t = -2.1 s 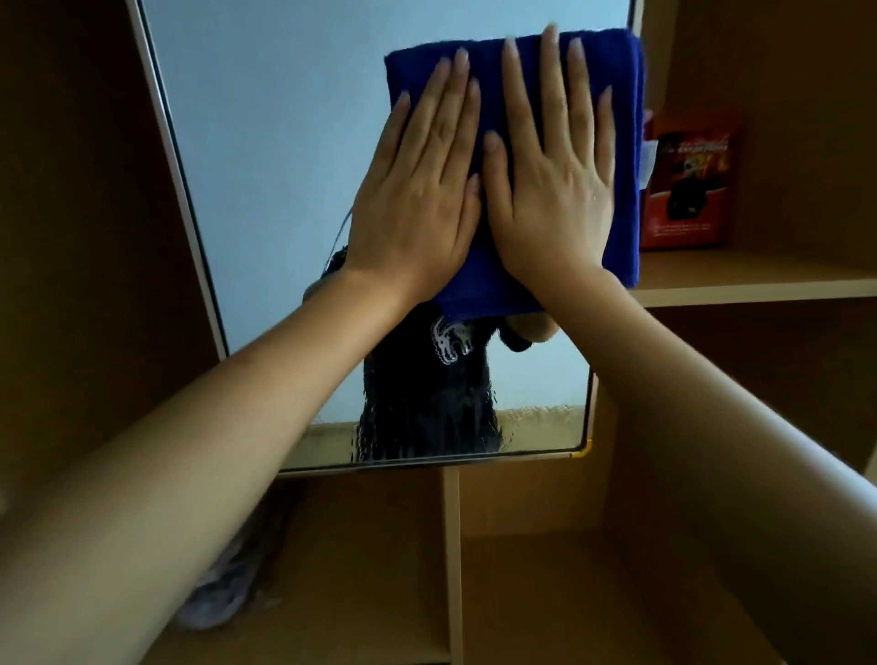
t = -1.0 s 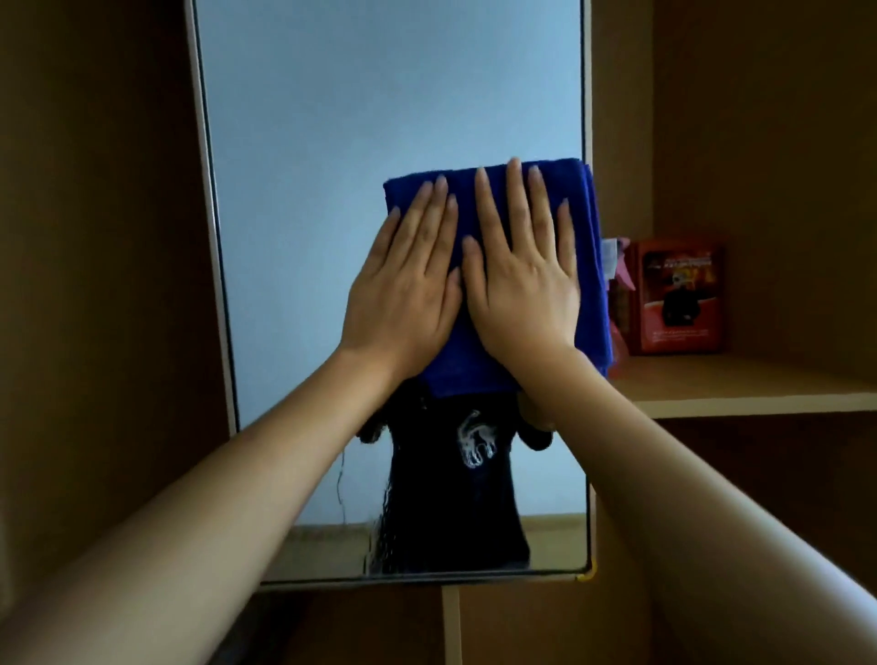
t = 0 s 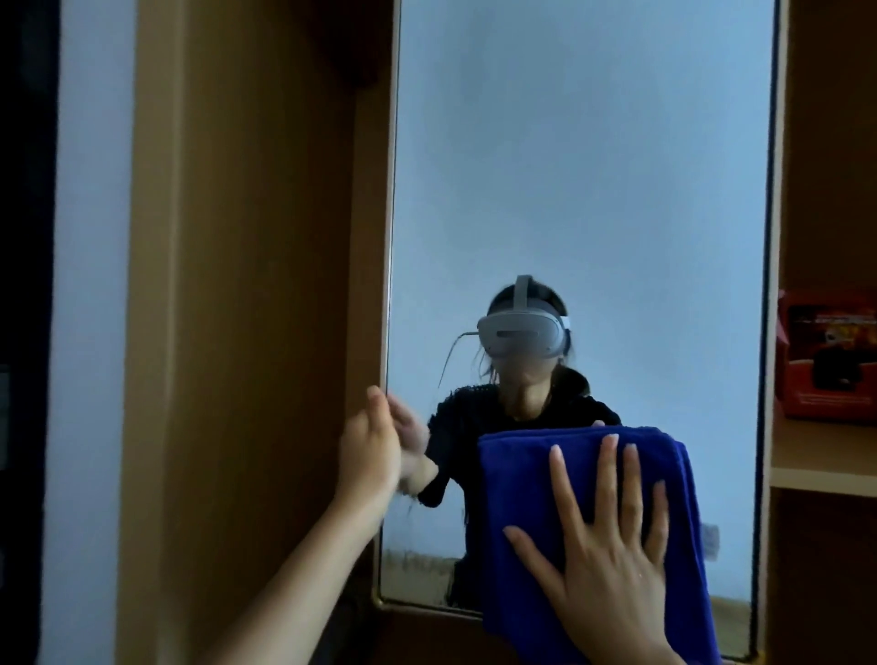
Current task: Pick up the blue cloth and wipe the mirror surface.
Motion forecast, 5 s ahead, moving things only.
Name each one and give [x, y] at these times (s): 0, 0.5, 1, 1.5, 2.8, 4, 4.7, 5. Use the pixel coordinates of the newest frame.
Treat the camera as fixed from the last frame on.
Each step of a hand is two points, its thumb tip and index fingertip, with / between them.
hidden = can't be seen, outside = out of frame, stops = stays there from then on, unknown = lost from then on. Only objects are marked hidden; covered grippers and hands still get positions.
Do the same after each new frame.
folded blue cloth: [593, 548] [477, 253] [451, 521] [555, 588] [634, 623] [677, 640] [670, 390] [685, 435]
left hand: [370, 385]/[404, 405] [372, 394]/[404, 416] [340, 401]/[390, 421] [358, 426]/[383, 443] [353, 445]/[375, 456] [355, 446]/[380, 455] [457, 419]/[409, 372] [634, 446]/[624, 371]
right hand: [515, 525]/[559, 443] [403, 234]/[441, 160] [384, 505]/[413, 429] [487, 575]/[511, 491] [552, 606]/[581, 512] [588, 612]/[629, 522] [591, 350]/[652, 278] [634, 394]/[665, 324]

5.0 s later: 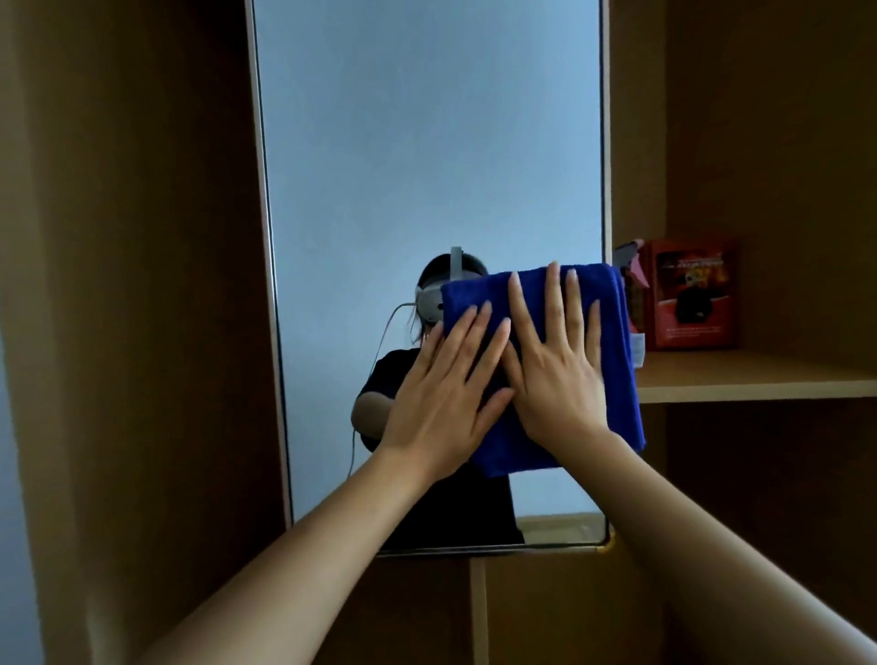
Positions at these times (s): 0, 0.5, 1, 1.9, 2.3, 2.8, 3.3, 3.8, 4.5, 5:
folded blue cloth: [541, 367] [544, 322] [543, 335] [538, 375] [541, 489] [533, 495] [375, 495] [437, 518] [521, 524] [506, 494]
left hand: [503, 381]/[492, 318] [500, 333]/[477, 266] [506, 340]/[502, 278] [509, 381]/[501, 323] [513, 501]/[502, 440] [290, 440]/[258, 421] [260, 445]/[310, 445] [269, 453]/[301, 455] [455, 478]/[445, 453] [470, 455]/[457, 462]
right hand: [502, 338]/[523, 275] [521, 294]/[531, 236] [525, 309]/[536, 252] [518, 358]/[528, 301] [520, 473]/[528, 417] [465, 476]/[520, 410] [305, 494]/[335, 415] [375, 528]/[396, 448] [453, 527]/[476, 452] [453, 514]/[481, 450]

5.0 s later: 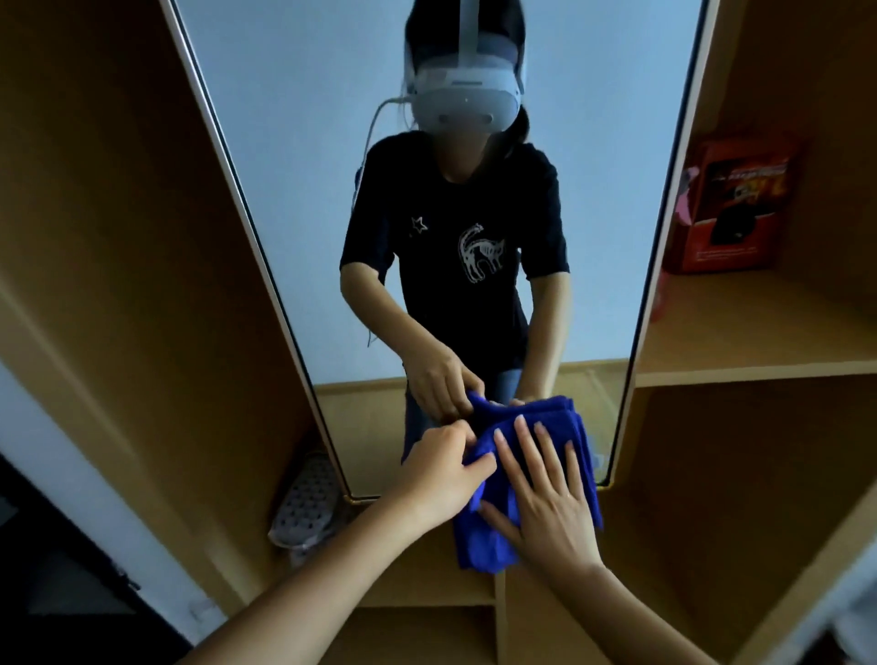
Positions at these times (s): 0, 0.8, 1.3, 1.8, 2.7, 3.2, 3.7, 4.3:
folded blue cloth: [528, 480] [476, 322] outside outside hidden hidden outside outside
left hand: [495, 448]/[483, 455] [437, 216]/[393, 212] unknown
right hand: [481, 493]/[502, 428] [420, 280]/[436, 193] outside outside unknown

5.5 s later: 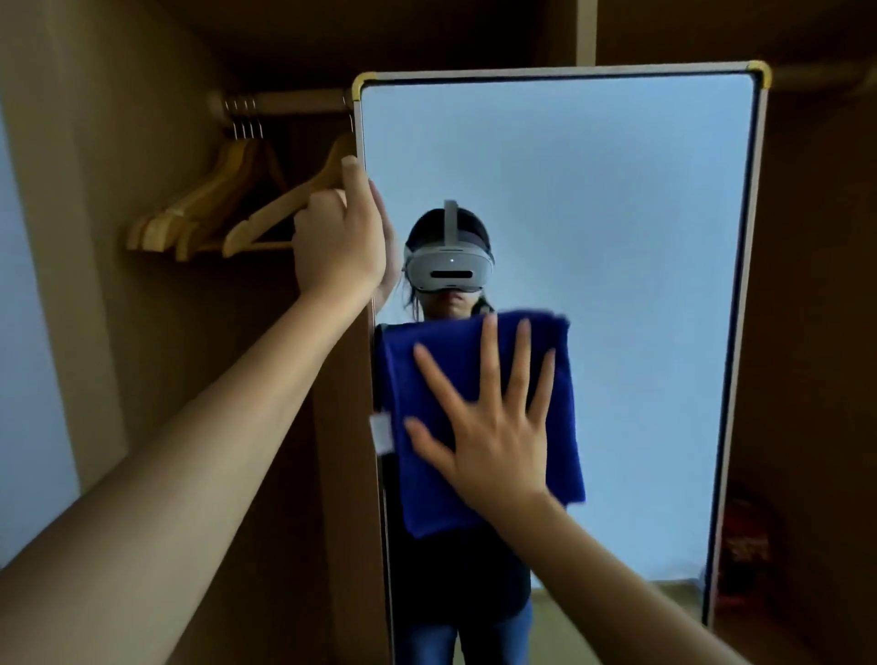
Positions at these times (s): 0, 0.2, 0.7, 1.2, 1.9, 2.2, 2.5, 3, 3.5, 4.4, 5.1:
folded blue cloth: [480, 421] [488, 385] [621, 188] [671, 293] [618, 277] [541, 477] [539, 508] [641, 492] [665, 426] [566, 485] [478, 611]
left hand: [346, 157]/[378, 212] [348, 168]/[380, 223] [348, 176]/[387, 216] [357, 259]/[385, 285] [369, 386]/[401, 413] [372, 393]/[404, 419] [371, 392]/[403, 421] [367, 422]/[394, 441] [378, 507]/[405, 515] [381, 531]/[405, 532] [375, 524]/[408, 544]
right hand: [412, 411]/[427, 337] [414, 376]/[429, 301] [550, 162]/[583, 78] [601, 265]/[643, 195] [544, 241]/[583, 175] [472, 466]/[491, 402] [475, 502]/[484, 438] [571, 466]/[591, 410] [593, 398]/[616, 343] [504, 466]/[521, 412] [419, 611]/[431, 550]

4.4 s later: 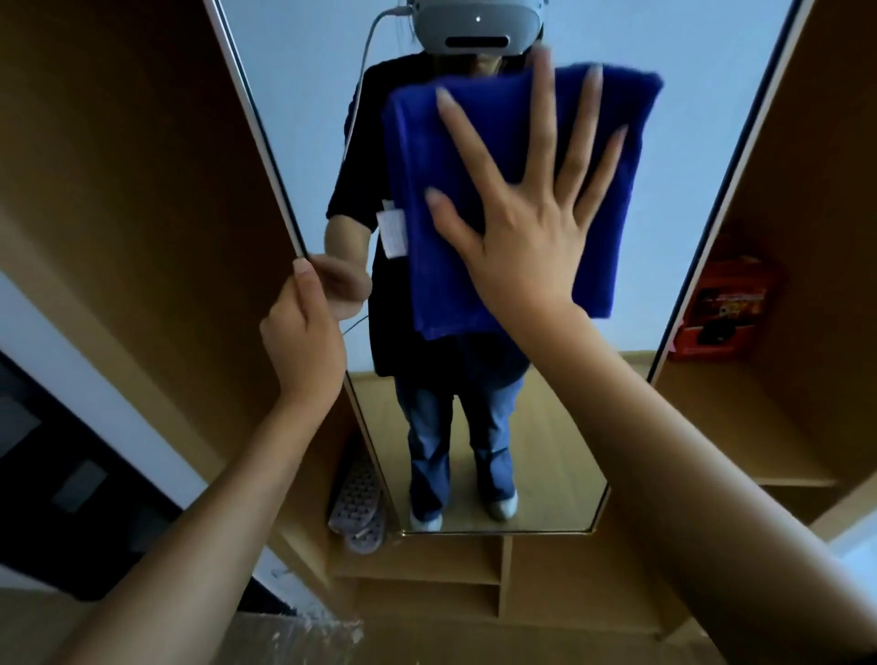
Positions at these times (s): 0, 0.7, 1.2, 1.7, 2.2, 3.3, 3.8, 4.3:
folded blue cloth: [514, 203] [422, 347] [404, 359] [405, 403] [538, 376] [598, 373] [564, 479] [555, 513]
left hand: [299, 269]/[337, 275] [294, 264]/[335, 284] [271, 260]/[326, 291] [291, 268]/[326, 282] [300, 273]/[334, 281] [355, 399]/[367, 393] [370, 450]/[355, 426] [377, 481]/[378, 458]
right hand: [433, 180]/[458, 100] [364, 348]/[370, 294] [344, 361]/[350, 314] [365, 407]/[362, 365] [487, 375]/[497, 329] [536, 371]/[553, 323] [519, 465]/[535, 431] [519, 490]/[538, 466]

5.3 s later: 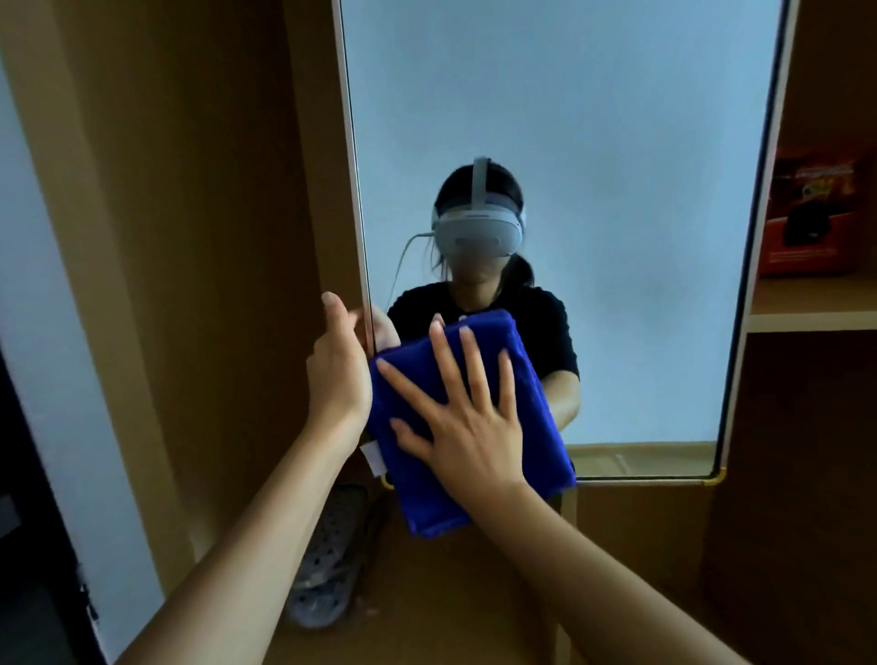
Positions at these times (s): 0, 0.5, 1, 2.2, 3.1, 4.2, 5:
folded blue cloth: [469, 422] [480, 422] [600, 432] [642, 325] [649, 161] [676, 47] outside
left hand: [324, 288]/[366, 299] [350, 298]/[384, 318] [371, 304]/[390, 342] [604, 365]/[589, 285] [620, 164]/[603, 74] [640, 78]/outside outside
right hand: [397, 412]/[393, 351] [419, 407]/[426, 349] [538, 407]/[554, 349] [619, 297]/[651, 228] [636, 114]/[654, 34] [655, 23]/outside outside

